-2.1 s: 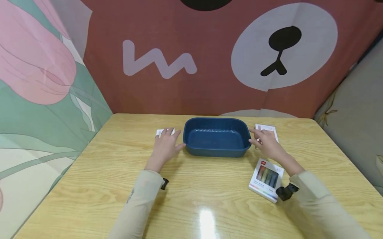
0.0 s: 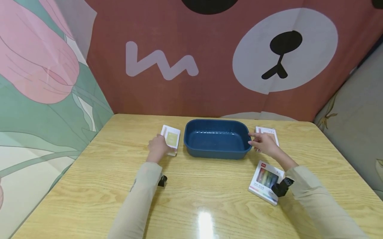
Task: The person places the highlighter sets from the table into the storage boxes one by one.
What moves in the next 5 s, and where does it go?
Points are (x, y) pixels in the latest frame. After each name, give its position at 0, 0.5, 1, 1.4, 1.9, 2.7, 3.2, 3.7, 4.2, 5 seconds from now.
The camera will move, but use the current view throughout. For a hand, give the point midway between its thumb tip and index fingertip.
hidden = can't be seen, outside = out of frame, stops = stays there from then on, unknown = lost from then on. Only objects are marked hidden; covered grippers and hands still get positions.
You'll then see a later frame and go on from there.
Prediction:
white highlighter box with yellow panel: (170, 139) (173, 139) (169, 133) (168, 122) (183, 120) (197, 130) (200, 133) (202, 135) (203, 136) (202, 139)
left hand: (169, 144) (165, 137) (162, 133) (162, 124) (177, 122) (192, 129) (197, 134) (200, 137) (199, 140) (195, 130)

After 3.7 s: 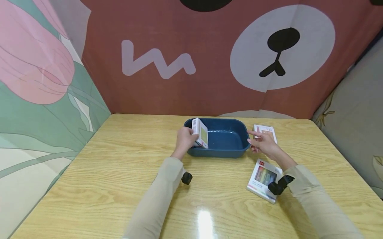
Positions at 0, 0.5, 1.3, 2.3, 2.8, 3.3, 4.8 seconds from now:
left hand: (198, 136) (197, 140) (192, 130) (186, 131) stops
right hand: (250, 135) (249, 135) (249, 135) (249, 135) (249, 136) (253, 134) (267, 141)

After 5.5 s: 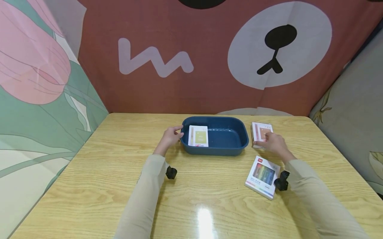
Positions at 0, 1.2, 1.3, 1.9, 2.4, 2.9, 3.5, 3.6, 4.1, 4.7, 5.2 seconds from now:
white highlighter box with orange panel: (263, 135) (261, 134) (260, 134) (259, 137) (263, 126) (257, 123) (239, 126) (236, 126) (226, 131) (225, 134) (223, 136)
right hand: (261, 143) (271, 134) (272, 134) (272, 138) (274, 128) (268, 124) (252, 126) (250, 127) (238, 131) (234, 136) (234, 138)

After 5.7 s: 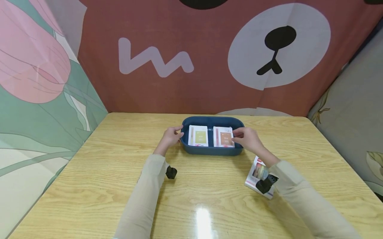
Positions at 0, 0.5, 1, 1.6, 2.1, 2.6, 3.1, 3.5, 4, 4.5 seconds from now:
right hand: (234, 136) (242, 136) (249, 142) (258, 156) (267, 167) (272, 172) (276, 169) (276, 168) (275, 166) (271, 162)

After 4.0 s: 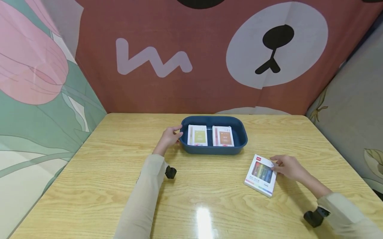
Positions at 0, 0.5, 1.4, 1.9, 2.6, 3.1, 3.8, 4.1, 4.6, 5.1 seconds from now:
white box of multicolored highlighters: (262, 175) (260, 171) (265, 167) (266, 167) (275, 149) (264, 138) (242, 128) (235, 130) (229, 131) (227, 133)
right hand: (274, 165) (270, 161) (273, 157) (274, 154) (286, 139) (276, 128) (255, 120) (246, 121) (238, 122) (236, 127)

